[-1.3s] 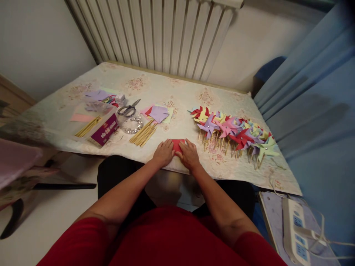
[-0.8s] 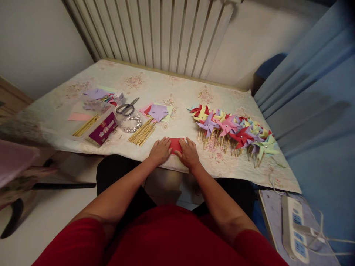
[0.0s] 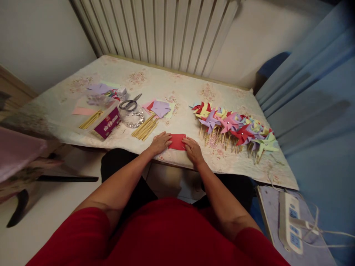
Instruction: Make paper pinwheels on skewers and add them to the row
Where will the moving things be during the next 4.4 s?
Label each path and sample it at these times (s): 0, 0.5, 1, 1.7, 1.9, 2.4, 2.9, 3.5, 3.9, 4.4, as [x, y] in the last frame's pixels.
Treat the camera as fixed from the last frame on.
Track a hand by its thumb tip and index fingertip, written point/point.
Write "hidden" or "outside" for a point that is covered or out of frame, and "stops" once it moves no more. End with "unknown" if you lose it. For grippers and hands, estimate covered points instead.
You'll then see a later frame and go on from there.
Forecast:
right hand: [186, 145]/[181, 141] [190, 151]/[181, 146] [190, 151]/[181, 147] [192, 156]/[183, 149] [192, 156]/[184, 150] [195, 155]/[187, 151] [190, 153]/[185, 148] stops

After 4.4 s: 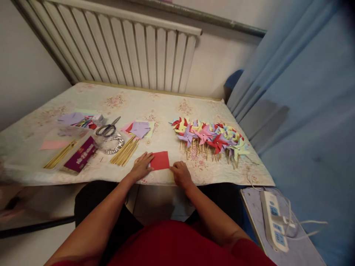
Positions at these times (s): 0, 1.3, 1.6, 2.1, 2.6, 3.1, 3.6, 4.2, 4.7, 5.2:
red pinwheel paper: [160, 160] [160, 161] [160, 161] [160, 161] [159, 161] [160, 162] [156, 167] [163, 168] [165, 166] [161, 168]
left hand: [152, 168]/[155, 156] [152, 168]/[155, 156] [153, 168]/[155, 156] [150, 163]/[151, 154] [149, 163]/[150, 153] [144, 161]/[148, 159] [155, 168]/[156, 167] [154, 170]/[156, 162] [151, 176]/[158, 169] [154, 173]/[156, 174]
right hand: [173, 170]/[169, 169] [175, 170]/[171, 170] [180, 168]/[175, 168] [174, 160]/[171, 163] [166, 160]/[168, 159] [167, 162]/[169, 160] [163, 166]/[165, 163] [162, 169]/[163, 163] [164, 166]/[166, 160] [160, 168]/[162, 163]

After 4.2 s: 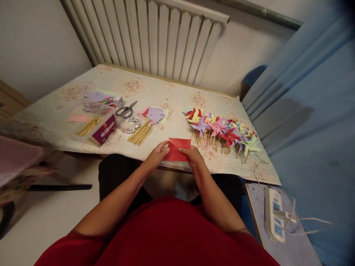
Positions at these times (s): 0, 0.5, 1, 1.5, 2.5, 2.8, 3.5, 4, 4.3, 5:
left hand: [171, 148]/[171, 143] [168, 154]/[173, 149] [172, 151]/[172, 152] [174, 149]/[171, 150] [174, 148]/[170, 149] [173, 148]/[170, 150] [174, 149]/[172, 147] stops
right hand: [178, 149]/[178, 145] [180, 146]/[181, 142] [177, 147]/[177, 144] [178, 148]/[177, 145] [179, 144]/[176, 145] [175, 148]/[176, 146] [175, 148]/[176, 145] [174, 149]/[174, 147] [181, 148]/[181, 145] [179, 155]/[177, 153]

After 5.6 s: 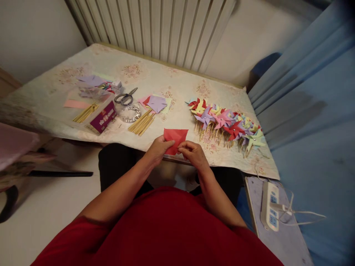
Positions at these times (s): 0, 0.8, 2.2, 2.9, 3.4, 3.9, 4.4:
red pinwheel paper: [175, 141] [174, 141] [174, 142] [178, 150] [177, 153] [177, 145] [176, 145]
left hand: [177, 142]/[177, 139] [175, 143]/[176, 141] [175, 145]/[175, 142] [176, 152]/[179, 149] [177, 154]/[179, 153] [177, 144]/[176, 144] [178, 145]/[178, 142]

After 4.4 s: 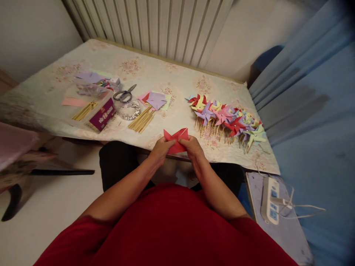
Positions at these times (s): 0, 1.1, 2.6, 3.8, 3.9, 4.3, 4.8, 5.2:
red pinwheel paper: [176, 141] [174, 142] [174, 140] [173, 142] [173, 142] [174, 141] [177, 147] [176, 151]
left hand: [178, 141]/[178, 138] [176, 141]/[176, 138] [177, 142]/[178, 140] [176, 143]/[176, 141] [176, 143]/[176, 141] [176, 142]/[176, 139] [177, 149]/[179, 146] [176, 154]/[176, 152]
right hand: [178, 139]/[178, 139] [183, 144]/[181, 144] [178, 143]/[181, 147] [177, 143]/[179, 147] [177, 143]/[179, 147] [191, 138]/[192, 141] [188, 137]/[188, 135] [178, 151]/[182, 154]

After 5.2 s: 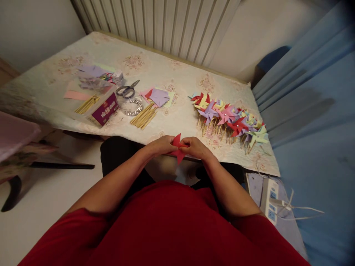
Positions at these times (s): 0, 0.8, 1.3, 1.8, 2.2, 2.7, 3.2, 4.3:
red pinwheel paper: [178, 149] [178, 141] stops
left hand: [178, 151]/[178, 150] [181, 142]/[181, 140] [180, 141]/[181, 138] [179, 142]/[180, 137] [179, 142]/[181, 138] [179, 142]/[181, 139] stops
right hand: [181, 148]/[184, 151] [180, 140]/[181, 142] [180, 139]/[181, 141] [184, 141]/[184, 139] [183, 146]/[181, 142] [181, 148]/[179, 146] [180, 145]/[181, 147] [181, 143]/[183, 147]

